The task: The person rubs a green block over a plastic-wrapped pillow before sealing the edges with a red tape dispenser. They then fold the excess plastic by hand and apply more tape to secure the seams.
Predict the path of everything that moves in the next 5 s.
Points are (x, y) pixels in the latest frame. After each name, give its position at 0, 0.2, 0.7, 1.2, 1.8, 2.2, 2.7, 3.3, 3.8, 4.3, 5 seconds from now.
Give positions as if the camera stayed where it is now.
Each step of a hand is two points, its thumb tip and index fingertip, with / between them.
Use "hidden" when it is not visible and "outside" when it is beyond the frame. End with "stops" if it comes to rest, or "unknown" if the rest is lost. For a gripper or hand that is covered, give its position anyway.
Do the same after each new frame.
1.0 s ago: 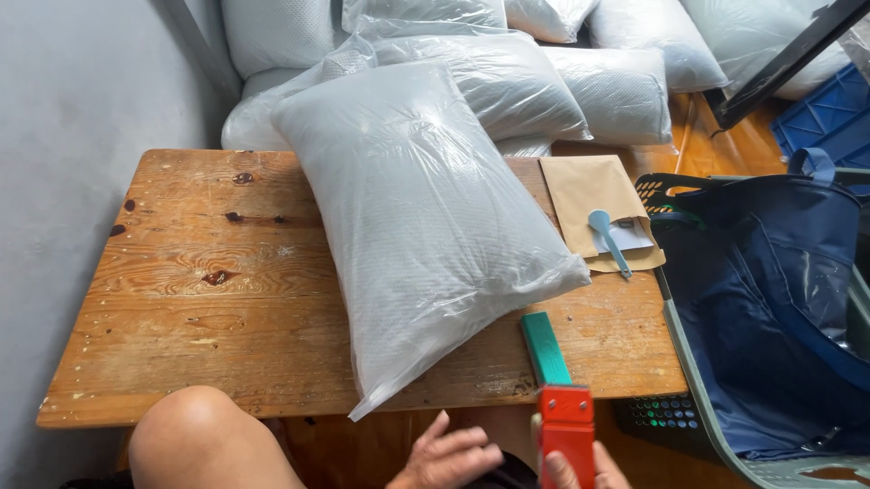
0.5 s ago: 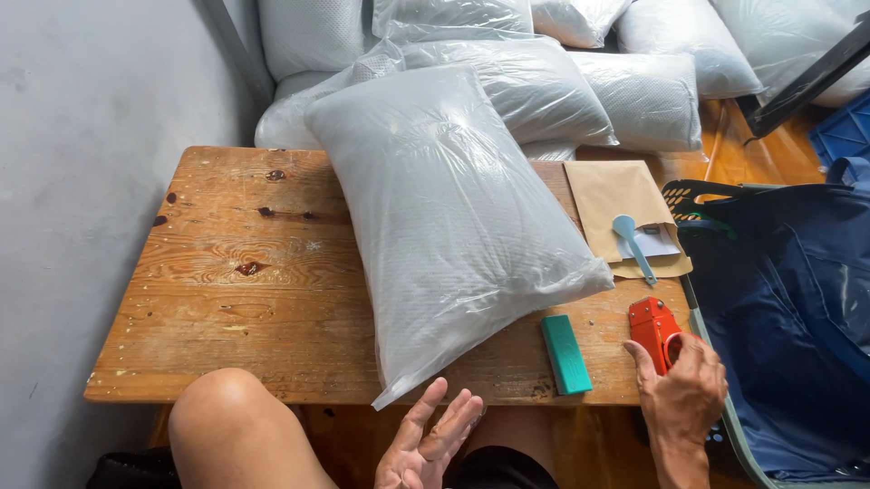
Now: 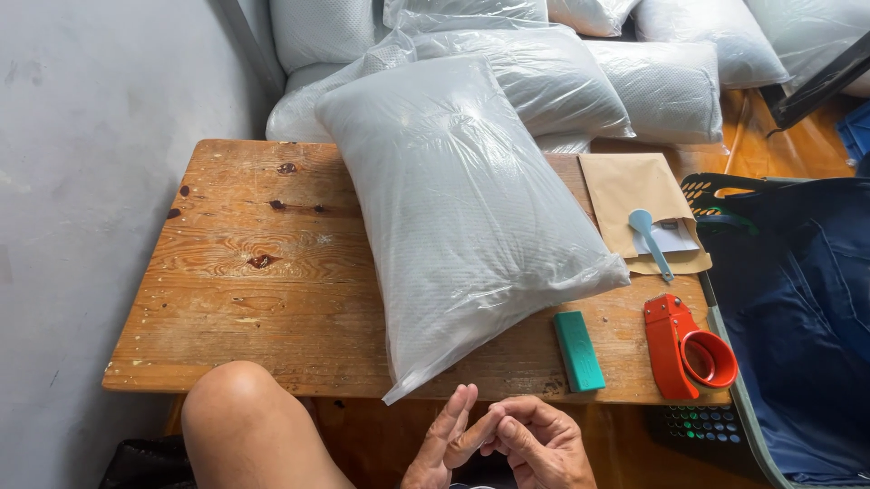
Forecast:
small piece of clear tape: hidden (495, 444) (484, 427) (482, 375) (431, 356) (426, 356) hidden hidden hidden hidden hidden
left hand: outside/(462, 396) outside/(481, 420) (497, 426)/(441, 401) (441, 362)/(430, 327) (425, 360)/(421, 333) (427, 366)/(413, 334) (429, 357)/(406, 346) (422, 366)/(411, 359) (416, 352)/(391, 340) (410, 342)/(377, 334) (412, 323)/(387, 331)
right hand: (506, 424)/(497, 412) (507, 433)/(508, 422) (499, 428)/(503, 424) (491, 377)/(492, 371) (437, 356)/(439, 351) (430, 350)/(432, 347) (449, 347)/(475, 297) (434, 345)/(441, 355) (418, 350)/(433, 330) (409, 321)/(440, 324) (423, 311)/(439, 316)

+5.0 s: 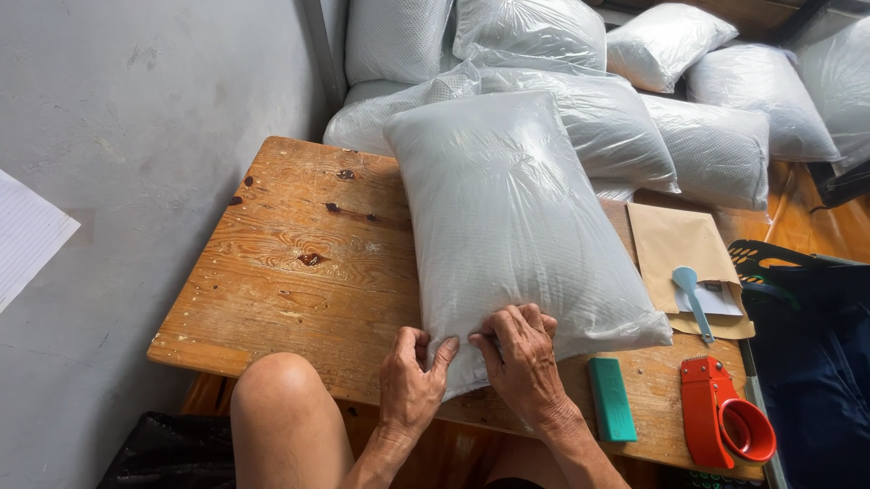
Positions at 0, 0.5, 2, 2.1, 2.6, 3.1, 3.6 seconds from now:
red tape dispenser: (720, 414) (720, 414) (720, 414) (720, 414) (720, 414) (714, 401) outside
left hand: (458, 342)/(430, 346) (455, 346)/(431, 349) (423, 370)/(413, 357) (428, 369)/(412, 355) (427, 372)/(442, 390) (433, 374)/(437, 375) (496, 440)/(518, 461)
right hand: (474, 333)/(489, 340) (471, 351)/(487, 337) (480, 356)/(496, 343) (478, 369)/(492, 361) (656, 385)/(676, 388) (675, 407)/(721, 415) outside

